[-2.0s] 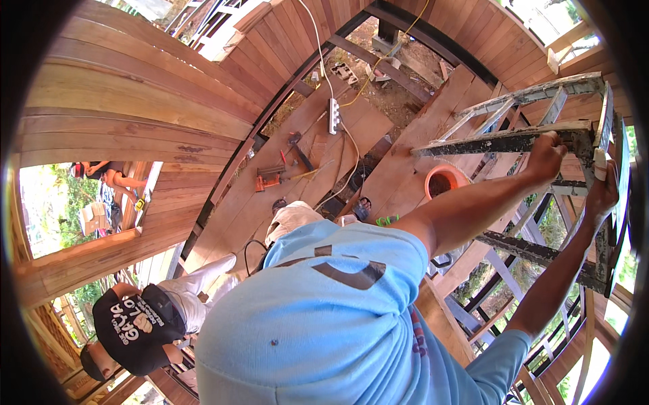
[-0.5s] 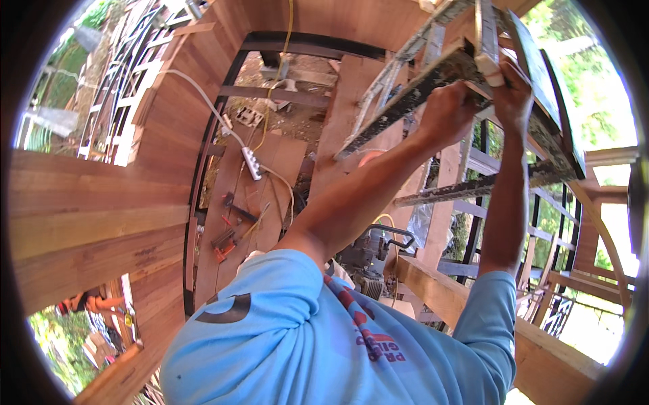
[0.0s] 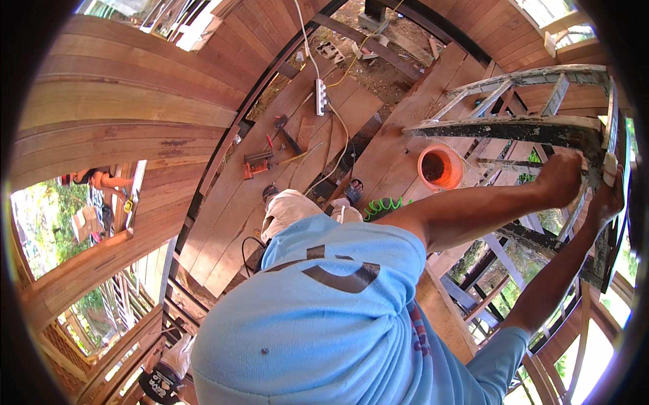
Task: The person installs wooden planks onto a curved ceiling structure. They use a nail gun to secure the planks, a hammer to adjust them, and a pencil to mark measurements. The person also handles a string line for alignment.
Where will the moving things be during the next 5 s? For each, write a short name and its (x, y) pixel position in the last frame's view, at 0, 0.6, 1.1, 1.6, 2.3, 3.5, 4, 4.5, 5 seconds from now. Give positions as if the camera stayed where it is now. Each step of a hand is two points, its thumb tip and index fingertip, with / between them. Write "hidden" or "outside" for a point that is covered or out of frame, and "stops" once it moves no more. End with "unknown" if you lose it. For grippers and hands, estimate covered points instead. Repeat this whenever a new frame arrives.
left hand: (572, 170)/(570, 168) (581, 171)/(576, 170) (573, 165)/(570, 163) (570, 153)/(566, 153) (583, 176)/(579, 175) (334, 175)/(336, 169) (233, 184)/(236, 176) (150, 200)/(152, 196) (128, 212)/(129, 205)
right hand: (608, 169)/(614, 163) (613, 175)/(616, 170) (611, 172)/(616, 165) (609, 169)/(615, 163) (611, 174)/(616, 169) (587, 193)/(589, 171) (232, 171)/(235, 166) (145, 186)/(151, 188) (121, 185)/(127, 185)

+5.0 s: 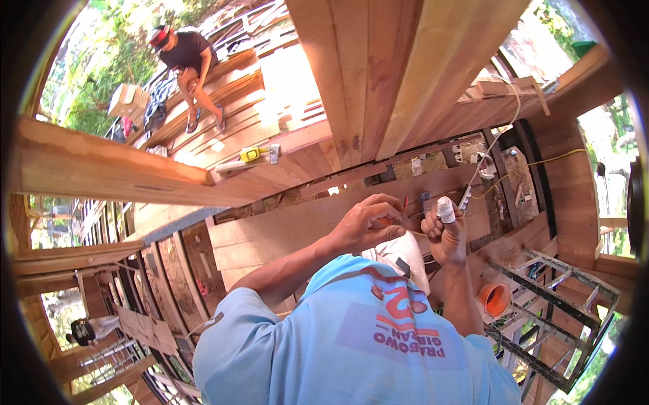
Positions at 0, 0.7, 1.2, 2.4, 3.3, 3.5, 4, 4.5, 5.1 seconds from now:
thin white string line: hidden (502, 41) (502, 41) (487, 8) (500, 36) (509, 40) (504, 55) (488, 53) (436, 23)
left hand: (398, 234)/(396, 221) (440, 191)/(434, 185) (449, 186)/(447, 186) (459, 168)/(459, 169) (458, 165)/(457, 165) (470, 173)/(469, 174) (462, 186)/(464, 182) (446, 186)/(446, 189) (423, 178)/(422, 181)
right hand: (446, 210)/(439, 210) (480, 212)/(474, 219) (492, 206)/(486, 213) (466, 186)/(465, 180) (455, 197)/(462, 174) (472, 192)/(466, 178) (475, 198)/(464, 196) (454, 203)/(455, 197) (424, 195)/(430, 189)

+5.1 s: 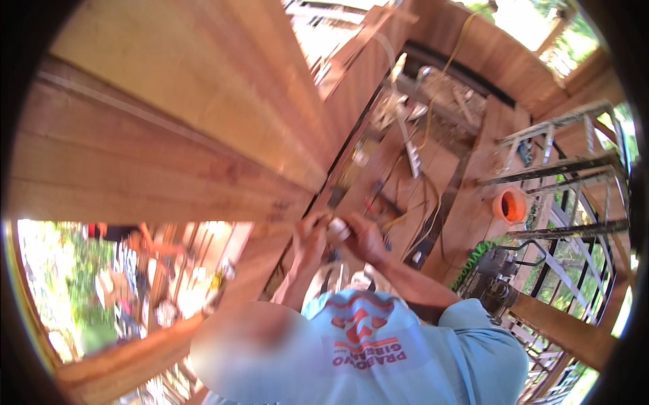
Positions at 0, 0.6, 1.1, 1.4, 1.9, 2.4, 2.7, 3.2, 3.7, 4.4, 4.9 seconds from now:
thin white string line: (177, 134) (253, 178) (264, 183) (265, 175) (268, 186) (302, 227) (310, 221) (268, 205) (274, 206) (281, 219) (284, 201)
left hand: (328, 216)/(332, 217) (332, 227)/(332, 228) (317, 192)/(316, 197) (316, 189)/(316, 199) (312, 200)/(315, 206) (311, 224)/(314, 230) (315, 227)/(321, 230) (318, 198)/(318, 207) (312, 194)/(312, 197) (320, 201)/(324, 198) (330, 203)/(329, 196)
right hand: (339, 230)/(339, 221) (339, 226)/(338, 228) (340, 206)/(340, 205) (334, 206)/(332, 206) (329, 209)/(326, 208) (320, 208)/(317, 209) (316, 209)/(315, 209) (314, 216)/(313, 214) (314, 216)/(314, 214) (330, 203)/(328, 203) (335, 200)/(332, 199)

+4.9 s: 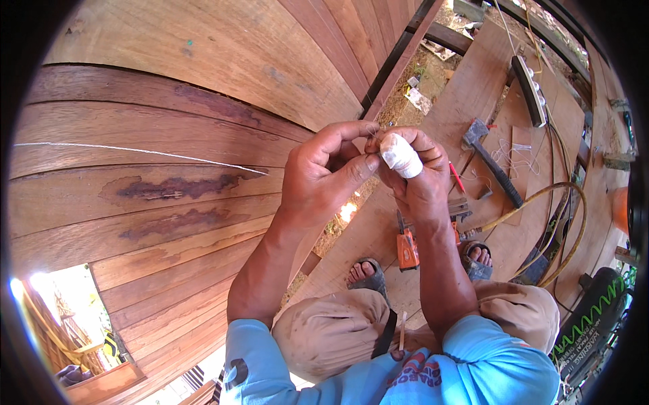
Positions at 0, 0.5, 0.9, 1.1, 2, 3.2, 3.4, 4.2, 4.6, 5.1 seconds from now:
thin white string line: (188, 158) (184, 166) (182, 206) (184, 208) (185, 207) (189, 192) (190, 193) (199, 195) stops
small metal nail: (370, 137) (374, 139) (369, 133) (369, 132) hidden hidden (355, 140) hidden hidden hidden
left hand: (374, 160)/(372, 132) (344, 147)/(343, 144) (338, 137)/(334, 138) (340, 138)/(335, 138) (342, 142)/(346, 143) (350, 157)/(347, 155) (331, 165)/(330, 167) (363, 152)/(364, 142) (366, 154)/(367, 153) (351, 154)/(355, 152)
right hand: (394, 148)/(384, 142) (397, 147)/(389, 135) (383, 153)/(383, 141) (379, 158)/(382, 143) (362, 164)/(363, 151) (376, 150)/(367, 140) (368, 155)/(362, 145) (373, 159)/(370, 145) (374, 160)/(368, 146) (369, 166)/(359, 156)

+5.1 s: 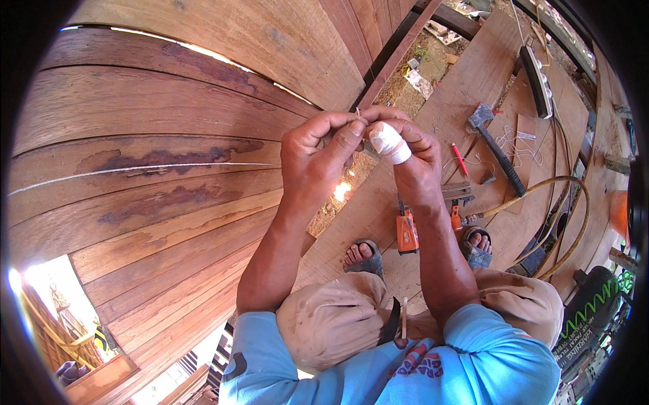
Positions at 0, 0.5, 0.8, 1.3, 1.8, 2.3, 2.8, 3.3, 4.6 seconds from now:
thin white string line: (188, 164) (182, 120) (181, 115) (179, 169) (182, 160) (183, 164) (180, 196) stops
small metal nail: hidden hidden hidden hidden hidden hidden (342, 134) (351, 125) (359, 124)
left hand: (359, 125)/(364, 123) (353, 128)/(350, 127) (344, 128)/(341, 122) (330, 127)/(331, 122) (329, 130)/(328, 126) (326, 135)/(322, 133) (319, 127)/(319, 121) (330, 146)/(326, 151) (329, 148)/(327, 143)
right hand: (380, 140)/(368, 127) (368, 139)/(357, 126) (367, 132)/(354, 122) (359, 144)/(347, 135) (358, 149)/(341, 138) (364, 143)/(347, 139) (369, 138)/(351, 136) (376, 134)/(363, 127) (381, 133)/(369, 125)

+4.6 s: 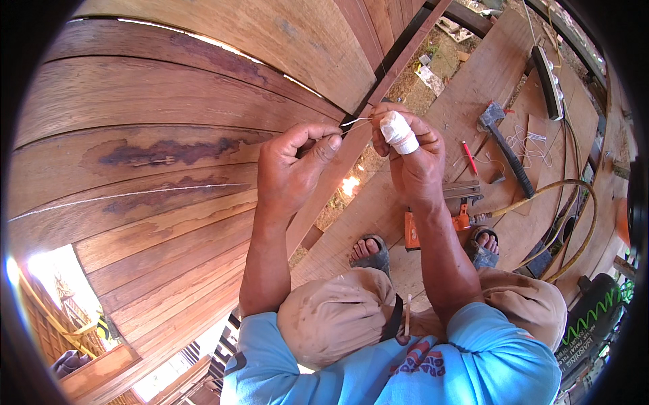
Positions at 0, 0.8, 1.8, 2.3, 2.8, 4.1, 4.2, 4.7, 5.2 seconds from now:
thin white string line: (188, 187) (334, 117) (190, 197) (188, 185) (192, 179) (204, 186) (206, 194) (207, 203) (184, 192)
left hand: (339, 141)/(337, 135) (330, 118)/(337, 127) (335, 126)/(337, 132) (343, 129)/(348, 127) (354, 131)/(354, 131) (350, 116)/(357, 123) (356, 122)/(365, 129) (356, 132)/(365, 131) (345, 131)/(351, 129)
right hand: (392, 127)/(380, 119) (376, 141)/(369, 124) (378, 139)/(371, 127) (367, 149)/(358, 136) (387, 133)/(372, 121) (371, 151)/(355, 136) (380, 142)/(363, 126) (390, 134)/(374, 123) (372, 141)/(356, 138)

